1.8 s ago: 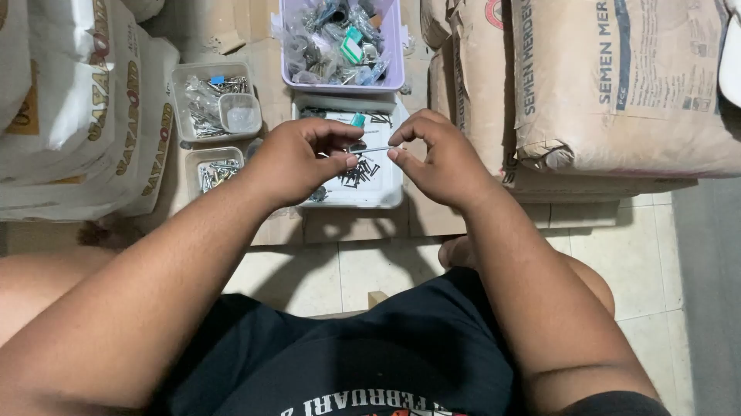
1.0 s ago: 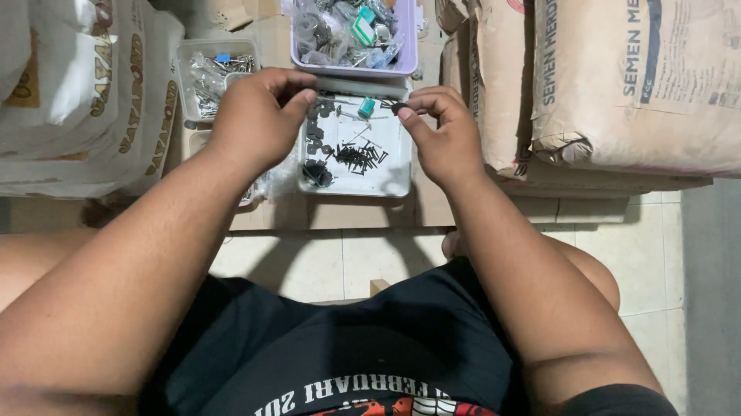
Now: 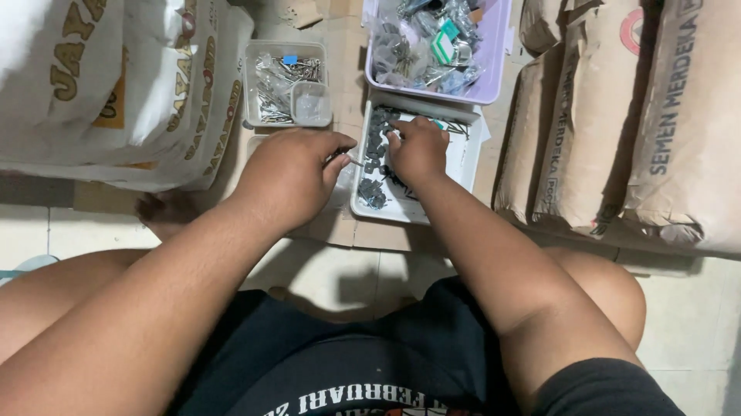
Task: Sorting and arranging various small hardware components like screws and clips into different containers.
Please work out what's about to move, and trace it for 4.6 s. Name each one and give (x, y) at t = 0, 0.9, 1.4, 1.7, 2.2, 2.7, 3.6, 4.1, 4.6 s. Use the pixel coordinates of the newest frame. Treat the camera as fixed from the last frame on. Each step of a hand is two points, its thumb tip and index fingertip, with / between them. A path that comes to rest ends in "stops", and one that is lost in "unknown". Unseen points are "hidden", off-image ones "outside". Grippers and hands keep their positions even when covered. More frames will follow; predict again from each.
silver roofing nail: (352, 159) (353, 146) (353, 147) (353, 149) (353, 149) (373, 130) (438, 158) (452, 177) (451, 173)
black rubber washer: hidden hidden hidden (377, 153) (380, 150) (400, 128) (465, 140) (474, 167) (481, 170)
left hand: (339, 161)/(346, 147) (349, 156)/(354, 145) (348, 157)/(353, 144) (347, 158)/(352, 144) (347, 157)/(351, 144) (349, 134)/(353, 123) (409, 179)/(419, 167) (422, 197)/(427, 188) (411, 186)/(429, 172)
right hand: (391, 136)/(393, 129) (384, 138)/(389, 134) (381, 142)/(379, 139) (378, 162)/(378, 152) (382, 149)/(383, 151) (401, 125)/(396, 124) (471, 147)/(474, 136) (480, 169)/(478, 167) (489, 186)/(493, 158)

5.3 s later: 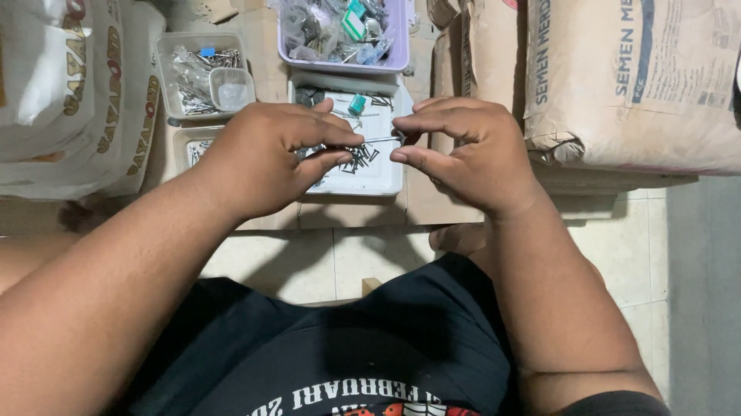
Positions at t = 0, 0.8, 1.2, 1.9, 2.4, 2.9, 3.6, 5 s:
silver roofing nail: (377, 140) (368, 132) (373, 142) (366, 137) (357, 132) (362, 149) (371, 150) (370, 130)
black rubber washer: (401, 136) (387, 130) (393, 142) (378, 136) (384, 135) (382, 157) (387, 162) (384, 133)
left hand: (340, 155)/(356, 141) (322, 152)/(346, 139) (323, 163)/(349, 146) (322, 155)/(346, 141) (370, 174)/(360, 107) (386, 175)/(386, 137) (384, 182)/(392, 157) (378, 191)/(377, 62)
right hand: (397, 157)/(405, 124) (399, 144)/(391, 101) (393, 159)/(394, 130) (393, 145)/(389, 132) (393, 138)/(385, 135) (392, 153)/(382, 157) (397, 163)/(373, 157) (407, 150)/(404, 149)

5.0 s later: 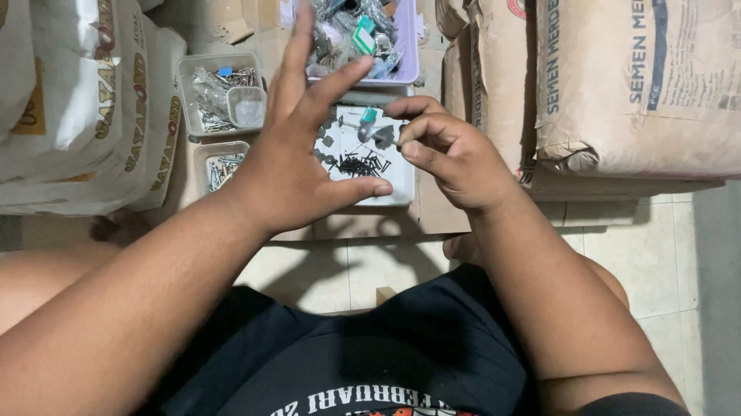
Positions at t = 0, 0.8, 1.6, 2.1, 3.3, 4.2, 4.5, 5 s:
silver roofing nail: (370, 135) (380, 181) (375, 148) (377, 153) (382, 155) (376, 150) (375, 154) (378, 159)
black rubber washer: (384, 138) hidden (380, 148) (387, 152) (396, 156) (392, 150) (394, 148) (385, 158)
left hand: (382, 194)/(370, 70) (377, 195)/(375, 183) (373, 138)/(373, 133) (365, 154)/(370, 140) (358, 155)/(352, 158) (357, 158)/(350, 150) (349, 166)/(346, 168) (352, 167)/(352, 166)
right hand: (407, 153)/(405, 153) (389, 177)/(396, 178) (372, 162)/(384, 135) (381, 167)/(389, 139) (395, 172)/(404, 154) (386, 182)/(389, 129) (397, 171)/(399, 143) (395, 171)/(394, 142)

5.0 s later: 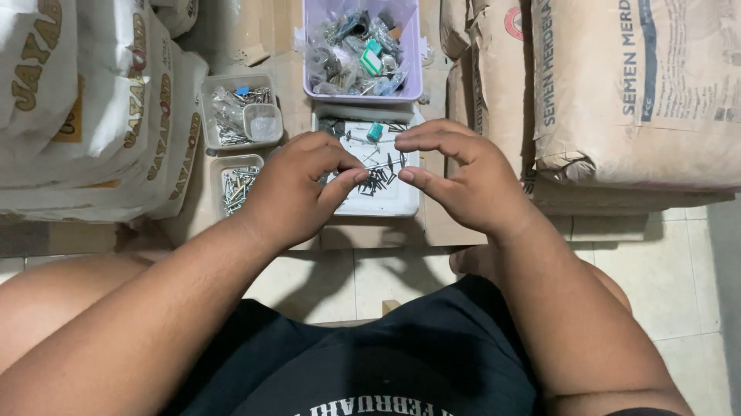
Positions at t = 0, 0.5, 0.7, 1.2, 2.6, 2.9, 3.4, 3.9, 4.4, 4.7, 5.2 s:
silver roofing nail: (383, 165) (389, 150) (396, 133) (399, 136) (390, 146) (376, 144) (379, 143) (383, 144) (379, 148) (379, 142) (382, 147)
black rubber washer: (390, 164) (394, 151) (401, 133) (403, 136) hidden (401, 145) (405, 143) (408, 141) (406, 142) (404, 142) (405, 148)
left hand: (359, 173)/(359, 172) (372, 154)/(378, 154) (377, 142)/(378, 140) (386, 141)/(385, 137) (380, 153)/(383, 143) (367, 146)/(369, 131) (362, 143)/(359, 140) (359, 140)/(359, 150) (362, 141)/(360, 143) (358, 135)/(354, 144) (361, 141)/(357, 146)
right hand: (399, 176)/(398, 149) (403, 161)/(394, 139) (413, 146)/(403, 123) (407, 146)/(403, 122) (391, 157)/(386, 147) (394, 161)/(394, 138) (397, 159)/(404, 104) (396, 157)/(398, 128) (398, 152)/(396, 125) (394, 155)/(405, 109) (394, 162)/(395, 130)

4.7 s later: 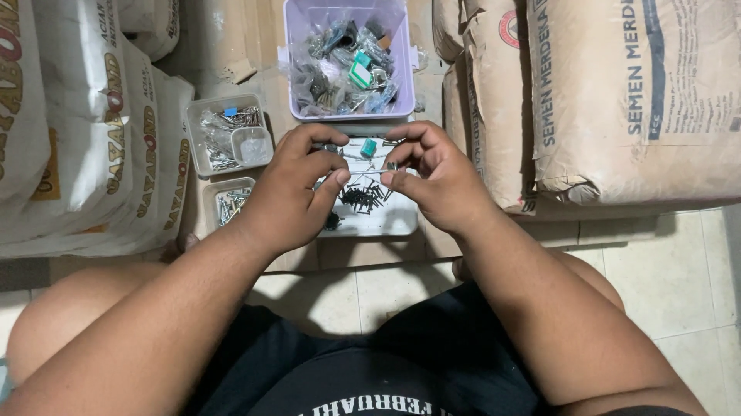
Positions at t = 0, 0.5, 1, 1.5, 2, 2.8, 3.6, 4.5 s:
black rubber washer: (394, 169) (395, 176) (395, 177) (394, 179) (393, 188) (381, 168) (375, 162) hidden
silver roofing nail: (367, 168) (367, 168) (367, 168) (367, 168) (367, 168) (367, 168) (367, 168) (348, 162)
left hand: (344, 170)/(341, 178) (348, 176)/(344, 180) (343, 172)/(338, 186) (342, 174)/(346, 189) (338, 173)/(336, 190) (335, 165)/(333, 172) (311, 193)/(308, 179) (308, 196)/(305, 185)
right hand: (384, 183)/(393, 134) (383, 193)/(383, 156) (387, 179)/(396, 147) (390, 211)/(386, 172) (414, 193)/(386, 185) (376, 181)/(376, 159) (376, 171)/(369, 158) (351, 165)/(345, 153)

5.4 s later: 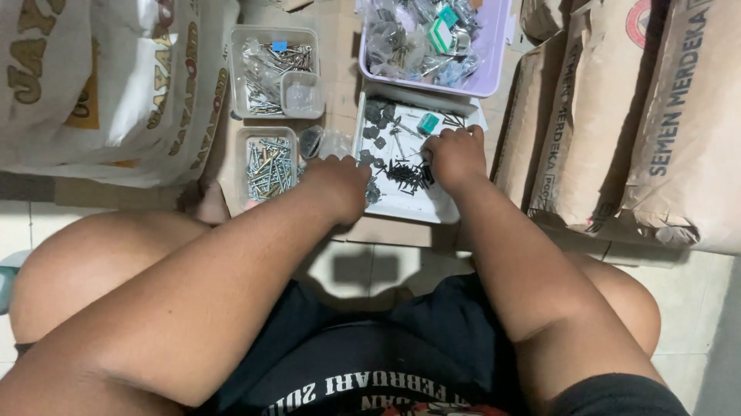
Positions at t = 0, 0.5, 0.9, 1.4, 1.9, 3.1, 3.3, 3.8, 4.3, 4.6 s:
silver roofing nail: (424, 154) (430, 155) (433, 156) (425, 162) (422, 150) (300, 91) (305, 90) (327, 100) (342, 107) (365, 123)
left hand: (357, 194)/(358, 179) (356, 195)/(353, 180) (361, 190)/(357, 179) (407, 192)/(405, 163) (403, 175)/(404, 156) (300, 102)/(296, 92) (300, 101)/(297, 96) (316, 108)/(311, 101) (325, 114)/(322, 108) (341, 118)/(342, 117)
right hand: (433, 153)/(431, 154) (446, 156)/(443, 153) (445, 161)/(443, 156) (419, 176)/(422, 158) (412, 159)/(416, 142) (407, 160)/(411, 161) (407, 163)/(411, 161) (411, 163)/(411, 160) (410, 161)/(411, 165) (421, 158)/(422, 154)

